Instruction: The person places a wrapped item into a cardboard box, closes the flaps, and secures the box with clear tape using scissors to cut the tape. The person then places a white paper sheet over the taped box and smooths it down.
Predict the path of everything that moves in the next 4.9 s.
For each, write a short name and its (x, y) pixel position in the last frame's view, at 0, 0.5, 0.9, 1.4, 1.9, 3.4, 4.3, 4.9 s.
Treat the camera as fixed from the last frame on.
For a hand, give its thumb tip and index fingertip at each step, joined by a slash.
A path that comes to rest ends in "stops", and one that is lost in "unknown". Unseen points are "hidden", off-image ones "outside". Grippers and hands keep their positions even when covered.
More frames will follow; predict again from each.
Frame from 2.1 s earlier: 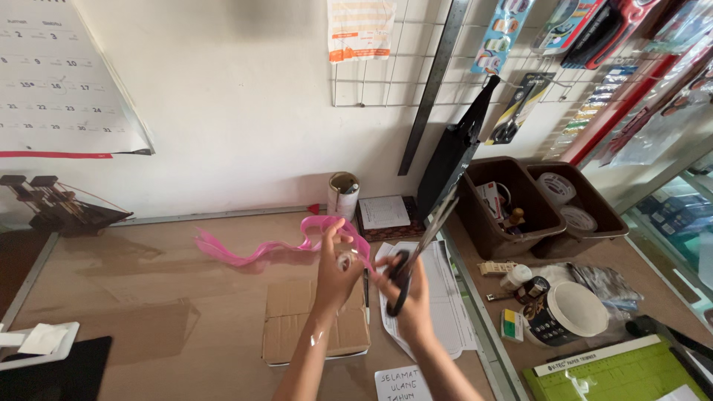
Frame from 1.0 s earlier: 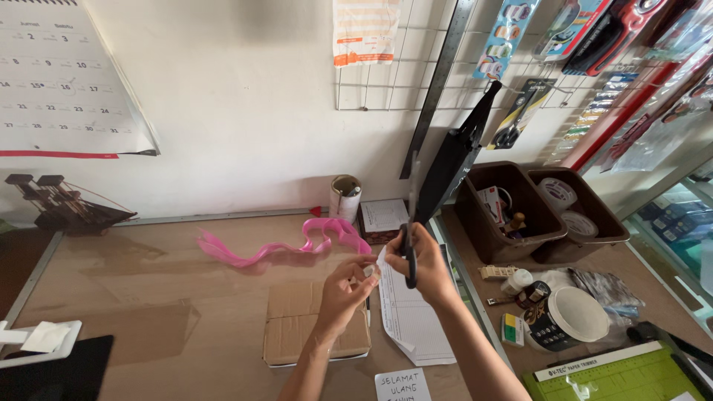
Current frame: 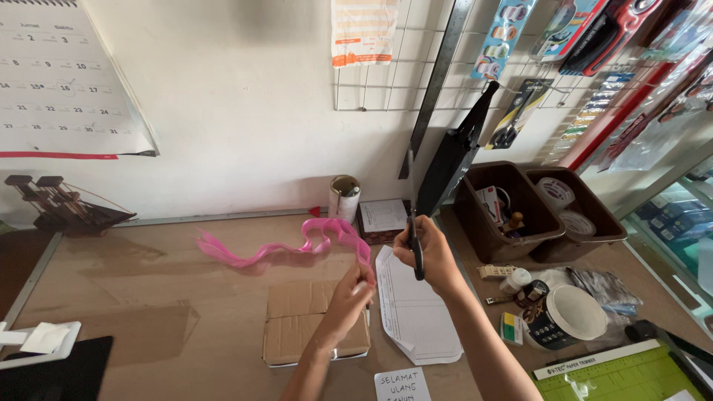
black-handled scissors: (414, 226) (406, 228) (423, 254) (422, 321) (412, 323) (404, 250) (381, 268) (372, 280)
small clear tape roll: (365, 283) (366, 290) (358, 288) (342, 288) (348, 296) (357, 312) (337, 268) (337, 269)
left hand: (374, 286)/(374, 283) (371, 296)/(388, 263) (362, 294)/(377, 258) (345, 286)/(360, 252) (352, 294)/(369, 266) (361, 314)/(384, 280) (352, 266)/(343, 241) (351, 266)/(344, 243)
right hand: (394, 251)/(405, 236) (390, 254)/(400, 242) (410, 275)/(416, 270) (412, 339)/(428, 336) (407, 342)/(426, 340) (389, 276)/(397, 264) (348, 305)/(362, 285) (338, 304)/(359, 289)

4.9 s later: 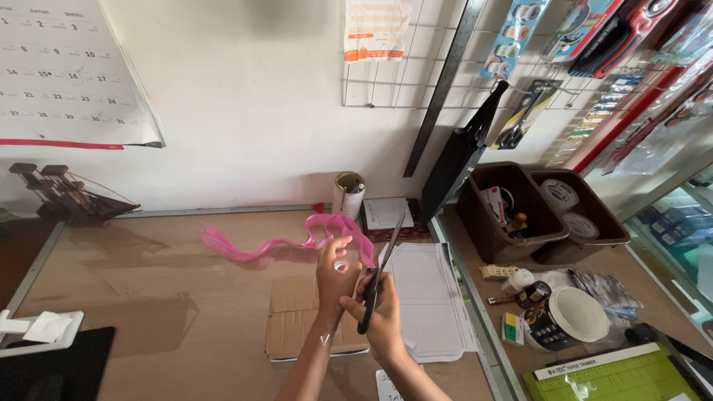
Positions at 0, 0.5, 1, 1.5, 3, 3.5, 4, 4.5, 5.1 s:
black-handled scissors: (377, 278) (395, 254) (394, 250) (408, 243) (419, 234) (412, 313) (402, 313) (402, 314) (406, 323)
small clear tape roll: (341, 266) (350, 284) (351, 285) (358, 284) (366, 291) (336, 285) (341, 293) (341, 296) (334, 292)
left hand: (355, 264)/(349, 240) (364, 291)/(357, 242) (366, 285)/(359, 263) (371, 283)/(366, 278) (371, 289)/(379, 258) (333, 275)/(344, 247) (340, 281)/(354, 258) (344, 284)/(358, 262) (331, 287)/(332, 246)
right hand: (342, 302)/(364, 287) (369, 280)/(376, 260) (371, 277)/(383, 262) (384, 265)/(396, 250) (394, 252)/(406, 244) (407, 335)/(420, 325) (399, 335)/(416, 331) (396, 334)/(417, 331) (403, 345)/(417, 340)

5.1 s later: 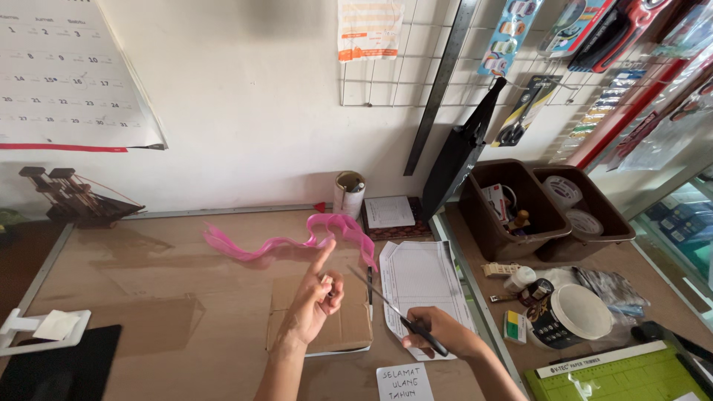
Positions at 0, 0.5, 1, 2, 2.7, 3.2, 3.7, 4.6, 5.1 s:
black-handled scissors: (403, 320) (396, 292) (429, 307) (450, 359) (458, 370) (446, 375) stops
left hand: (329, 285)/(330, 245) (365, 300)/(351, 265) (383, 306)/(369, 273) (392, 311)/(386, 281) (390, 308)/(384, 278) (394, 312)/(393, 279) (391, 337)/(404, 293) (353, 285)/(335, 249) (347, 285)/(328, 248)
right hand: (401, 343)/(416, 337) (368, 321)/(381, 308) (405, 325)/(419, 320) (458, 386)/(472, 373) (469, 384)/(471, 359) (466, 385)/(466, 369) (417, 288)/(402, 279) (361, 308)/(367, 295) (348, 311)/(362, 303)

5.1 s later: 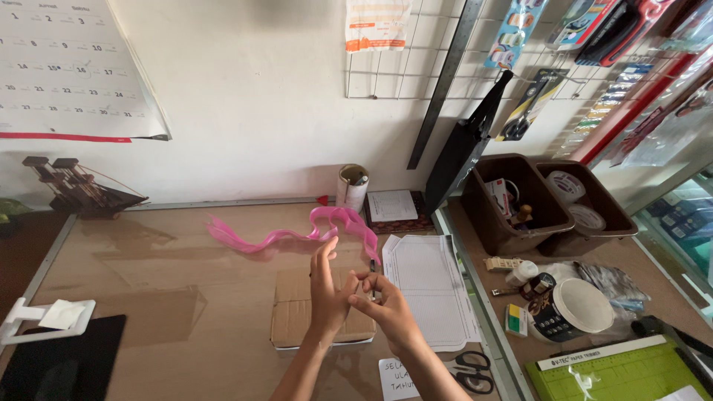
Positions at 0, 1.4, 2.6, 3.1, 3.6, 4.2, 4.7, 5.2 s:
white paper sheet: (429, 290) (429, 290) (418, 264) (353, 255) (324, 297) (323, 300) stops
left hand: (352, 275)/(334, 238) (281, 301)/(266, 280) (293, 302)/(284, 280) (268, 300)/(262, 281) (257, 306)/(252, 288) (295, 307)/(286, 283) (283, 306)/(271, 284) (275, 298)/(265, 280)
right hand: (353, 300)/(367, 293) (429, 294)/(448, 282) (445, 261)/(451, 247) (379, 277)/(372, 264) (328, 342)/(317, 324) (360, 305)/(374, 276) (370, 299)/(382, 277) (378, 291)/(394, 276)

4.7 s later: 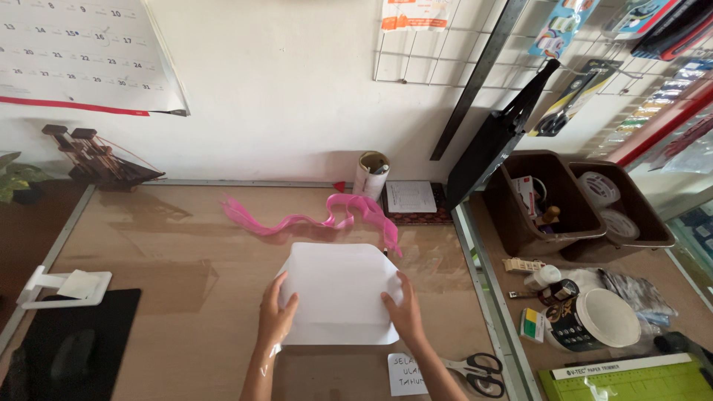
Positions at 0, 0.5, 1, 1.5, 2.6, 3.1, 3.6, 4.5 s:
left hand: (295, 296)/(285, 273) (288, 287)/(278, 269) (284, 285)/(271, 272) (289, 286)/(281, 277) (291, 280)/(279, 262) (332, 269)/(322, 250) (326, 266)/(321, 254) (327, 270)/(324, 257)
right hand: (384, 295)/(398, 273) (392, 286)/(409, 272) (381, 294)/(385, 287) (382, 293)/(383, 290) (392, 273)/(409, 253) (337, 248)/(332, 239) (338, 260)/(335, 256) (343, 267)/(340, 258)

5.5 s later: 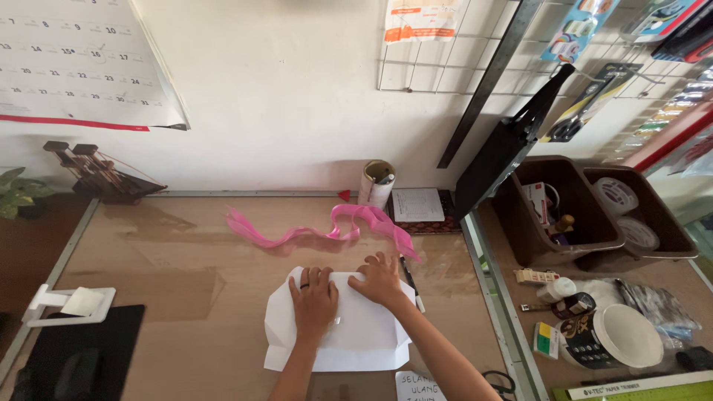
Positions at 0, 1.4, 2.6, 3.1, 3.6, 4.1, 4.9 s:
white paper sheet: (345, 321) (343, 323) (344, 313) (347, 309) (348, 308) (344, 306) (338, 293)
cardboard box: hidden hidden hidden (361, 344) hidden hidden (356, 316)
left hand: (332, 284)/(328, 271) (340, 289)/(329, 264) (340, 353)/(345, 303) (351, 347)/(350, 290) (364, 314)/(343, 257) (357, 309)/(332, 259) (351, 306)/(341, 265)
right hand: (351, 281)/(360, 273) (360, 339)/(369, 294) (368, 352)/(416, 309) (376, 335)/(447, 308) (377, 332)/(444, 336) (378, 324)/(422, 329) (368, 292)/(421, 291)

